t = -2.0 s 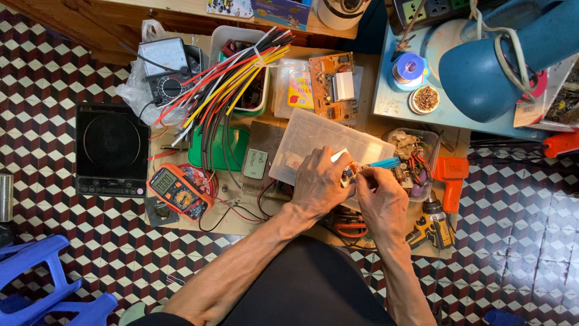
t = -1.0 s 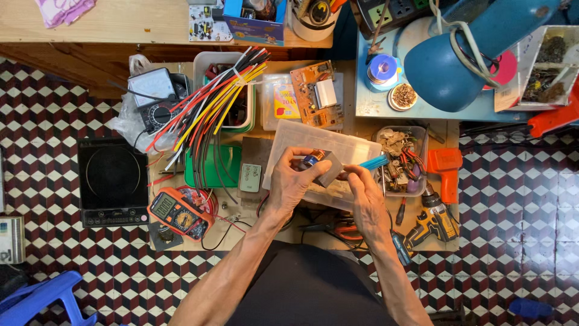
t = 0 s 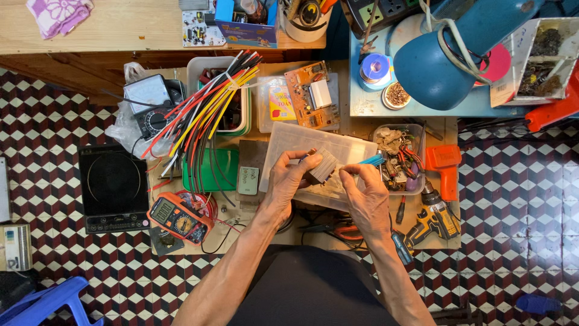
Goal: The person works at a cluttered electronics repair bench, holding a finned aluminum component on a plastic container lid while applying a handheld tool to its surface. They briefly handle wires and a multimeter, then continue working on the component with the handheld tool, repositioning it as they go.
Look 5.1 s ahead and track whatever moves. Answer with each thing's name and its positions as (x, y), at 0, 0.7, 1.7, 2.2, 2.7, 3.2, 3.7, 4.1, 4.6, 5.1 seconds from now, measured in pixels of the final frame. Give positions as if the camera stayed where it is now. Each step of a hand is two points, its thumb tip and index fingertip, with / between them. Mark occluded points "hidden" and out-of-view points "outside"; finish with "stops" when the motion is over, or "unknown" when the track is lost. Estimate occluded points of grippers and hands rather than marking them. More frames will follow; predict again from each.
small transformer with grey laminated core and copper windings: (319, 167) (334, 163) (336, 168) (338, 169) (328, 164) (327, 165) (319, 164) (320, 164) (323, 163) (329, 165)
left hand: (316, 160)/(308, 155) (339, 166)/(323, 153) (351, 177)/(333, 154) (350, 179)/(337, 154) (341, 168)/(323, 154) (331, 164)/(320, 154) (320, 155)/(313, 152) (321, 156)/(315, 152) (324, 155)/(319, 151) (313, 150)/(316, 147)
right hand: (343, 174)/(344, 172) (357, 174)/(355, 169) (357, 179)/(349, 174) (362, 168)/(362, 161) (358, 179)/(358, 165) (344, 180)/(346, 167) (342, 181)/(344, 171) (349, 182)/(352, 166) (342, 177)/(346, 173) (349, 176)/(349, 177)

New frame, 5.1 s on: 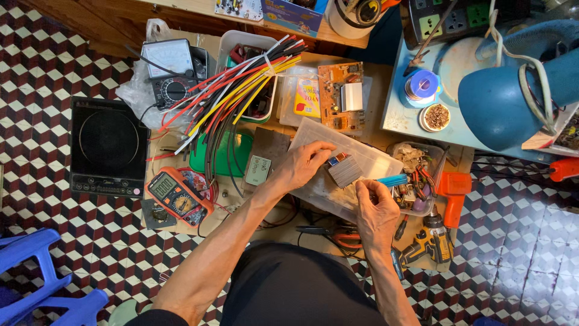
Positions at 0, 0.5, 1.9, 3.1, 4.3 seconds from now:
small transformer with grey laminated core and copper windings: (343, 170) (343, 170) (343, 170) (328, 166) (336, 162)
left hand: (329, 152)/(332, 148) (340, 156)/(341, 148) (335, 142)/(334, 139) (309, 137)/(308, 139) (311, 134)/(312, 135)
right hand: (360, 185)/(359, 185) (359, 186)/(356, 185) (337, 121)/(343, 126) (316, 185)/(351, 161) (344, 176)/(347, 156)

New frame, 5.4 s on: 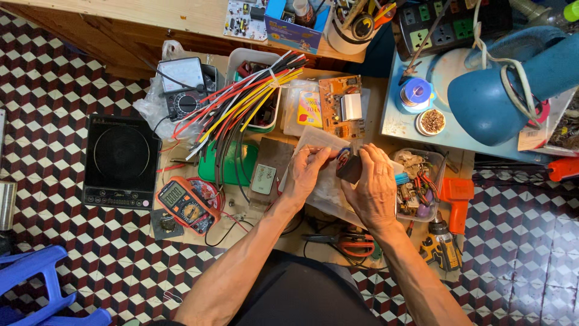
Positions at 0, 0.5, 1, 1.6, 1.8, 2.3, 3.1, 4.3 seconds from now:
small transformer with grey laminated core and copper windings: (350, 166) (343, 172) stops
left hand: (327, 150)/(330, 150) (312, 160)/(313, 161) (297, 164)/(299, 164) (284, 161)/(285, 161) (287, 161)/(287, 162) (291, 163)/(292, 163) (291, 162)/(292, 164) (299, 171)/(300, 172)
right hand: (346, 179)/(363, 150) (336, 183)/(346, 169) (352, 202)/(362, 193) (340, 199)/(348, 189) (339, 200)/(347, 188) (340, 194)/(342, 186) (343, 188)/(348, 181) (343, 189)/(343, 182)

